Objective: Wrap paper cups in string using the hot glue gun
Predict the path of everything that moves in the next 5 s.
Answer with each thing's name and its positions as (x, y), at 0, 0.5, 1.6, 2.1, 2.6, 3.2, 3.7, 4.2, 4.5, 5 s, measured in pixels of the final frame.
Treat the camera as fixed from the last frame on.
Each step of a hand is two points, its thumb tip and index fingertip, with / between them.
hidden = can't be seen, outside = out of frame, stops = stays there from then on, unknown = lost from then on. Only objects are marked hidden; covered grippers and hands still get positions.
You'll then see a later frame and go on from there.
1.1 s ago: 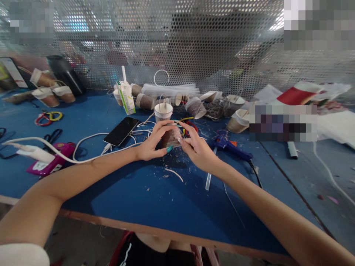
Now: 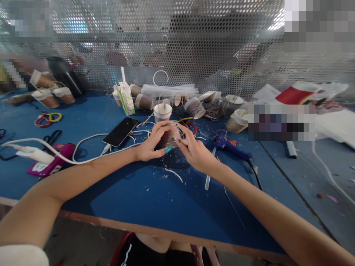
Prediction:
string-wrapped paper cup: (169, 138) (169, 138) (170, 140) (171, 138) (171, 139) (173, 134) (173, 133) (164, 123) (161, 121) (164, 121)
left hand: (168, 152)/(177, 128) (170, 151)/(177, 128) (171, 154)/(176, 129) (163, 150)/(177, 128) (172, 157)/(175, 128) (172, 152)/(172, 122) (171, 148)/(169, 118) (169, 136)/(155, 112) (166, 136)/(147, 112) (168, 139)/(148, 112)
right hand: (177, 141)/(175, 123) (177, 140)/(176, 124) (181, 140)/(177, 127) (182, 139)/(179, 126) (183, 140)/(180, 126) (185, 134)/(185, 128) (185, 135)/(188, 125) (187, 160)/(177, 153) (220, 130)/(219, 115) (223, 150)/(228, 143)

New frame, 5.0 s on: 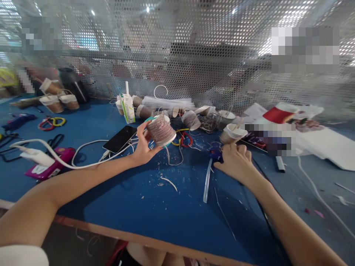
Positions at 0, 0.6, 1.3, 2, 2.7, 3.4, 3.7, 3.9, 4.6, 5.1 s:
string-wrapped paper cup: (161, 131) (165, 134) (166, 136) (166, 137) (165, 136) (167, 137) (167, 139) (169, 143) (174, 150) (175, 151)
blue hot glue gun: (217, 154) (212, 149) (207, 166) hidden hidden (207, 153) (202, 162) stops
left hand: (164, 148)/(148, 123) (167, 148)/(156, 123) (168, 150)/(158, 126) (168, 150)/(158, 125) (167, 149)/(157, 124) (167, 154)/(157, 126) (168, 155)/(158, 127) (170, 158)/(161, 129) (170, 165)/(170, 136) (170, 165)/(171, 136)
right hand: (216, 162)/(220, 155) (201, 149)/(197, 153) (191, 170)/(189, 168) unknown

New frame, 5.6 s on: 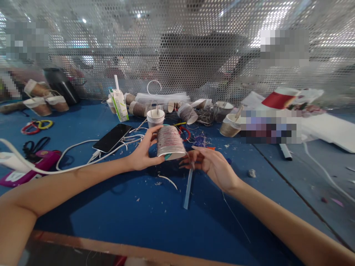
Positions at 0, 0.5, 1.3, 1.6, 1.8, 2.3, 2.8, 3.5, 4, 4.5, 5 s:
string-wrapped paper cup: (170, 143) (169, 139) (170, 139) (170, 140) (171, 141) (177, 149) (175, 149) (165, 134) (161, 126) (159, 128) (159, 129)
blue hot glue gun: (201, 150) (201, 150) (201, 150) (201, 150) (201, 150) (201, 150) (201, 150) (201, 150) (204, 151) (215, 142) (213, 164)
left hand: (166, 158)/(165, 127) (166, 155)/(162, 125) (165, 155)/(162, 126) (166, 157)/(162, 127) (168, 160)/(163, 127) (170, 171)/(173, 133) (170, 162)/(171, 130) (166, 149)/(155, 122) (162, 144)/(146, 115) (164, 143)/(149, 116) (164, 144)/(147, 119)
right hand: (197, 146)/(197, 161) (201, 172)/(198, 176) (211, 152)/(206, 167) (214, 146)/(208, 160) (210, 147)/(210, 144) (185, 165)/(191, 136) (186, 163)/(193, 137) (203, 158)/(202, 151) (204, 159)/(208, 152) (201, 146)/(204, 149) (194, 164)/(199, 169)

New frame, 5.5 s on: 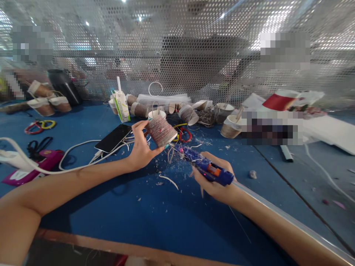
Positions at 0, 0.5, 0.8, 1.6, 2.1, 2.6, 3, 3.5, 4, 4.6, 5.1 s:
string-wrapped paper cup: (162, 131) (163, 131) (162, 130) (162, 130) (162, 130) (166, 133) (171, 142) (169, 138) (172, 142) stops
blue hot glue gun: (207, 166) (206, 167) (209, 165) (215, 158) (205, 149) (202, 153) stops
left hand: (165, 145)/(150, 121) (165, 146)/(150, 122) (166, 146)/(150, 122) (166, 145)/(149, 122) (166, 148)/(149, 122) (169, 151)/(154, 123) (173, 160)/(163, 128) (170, 155)/(160, 126) (170, 158)/(165, 128) (171, 163)/(169, 131) (169, 159)/(166, 129)
right hand: (192, 166)/(199, 172) (193, 168)/(201, 173) (193, 166)/(205, 171) (195, 161)/(208, 165) (196, 156)/(211, 151) (200, 163)/(202, 154) (208, 151)/(196, 165) (227, 146)/(204, 168) (222, 137)/(216, 151) (212, 139)/(217, 147) (208, 139)/(212, 146)

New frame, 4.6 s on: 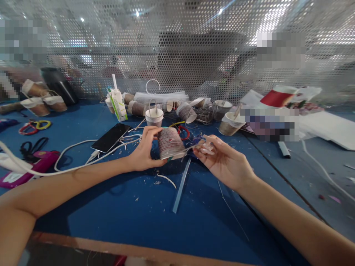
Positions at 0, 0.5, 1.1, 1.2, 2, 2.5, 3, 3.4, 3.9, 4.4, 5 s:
left hand: (168, 161)/(166, 129) (167, 158)/(163, 127) (165, 156)/(160, 125) (165, 156)/(161, 125) (165, 156)/(161, 125) (165, 157)/(162, 125) (165, 156)/(162, 125) (167, 159)/(162, 127) stops
right hand: (209, 137)/(214, 144) (206, 137)/(210, 144) (205, 147)/(208, 145) (207, 157)/(205, 153) (200, 163)/(200, 169) (200, 163)/(196, 167) (212, 151)/(211, 160) (197, 178)/(195, 181) (193, 173)/(192, 177) (196, 170)/(194, 173) (193, 173)/(192, 177)

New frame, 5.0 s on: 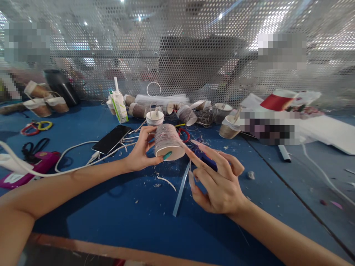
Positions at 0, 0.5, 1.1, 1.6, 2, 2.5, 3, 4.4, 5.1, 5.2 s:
string-wrapped paper cup: (169, 142) (168, 139) (172, 152) (179, 148) (175, 151) (158, 130) (158, 129) (159, 131) stops
blue hot glue gun: (201, 154) (201, 154) (201, 154) (201, 154) (201, 154) (201, 154) (198, 153) (210, 162) (203, 169) (202, 170)
left hand: (165, 160)/(160, 130) (166, 159)/(158, 127) (167, 174)/(167, 131) (170, 172)/(171, 132) (171, 171)/(171, 133) (161, 145)/(146, 119) (162, 146)/(146, 119) (161, 148)/(146, 121) stops
right hand: (192, 176)/(191, 180) (197, 171)/(198, 174) (191, 162)/(197, 171) (195, 157)/(190, 166) (191, 160)/(179, 159) (189, 167)/(197, 168) (199, 158)/(210, 154) (193, 162)/(202, 170) (192, 170)/(201, 177) (192, 171)/(201, 177)

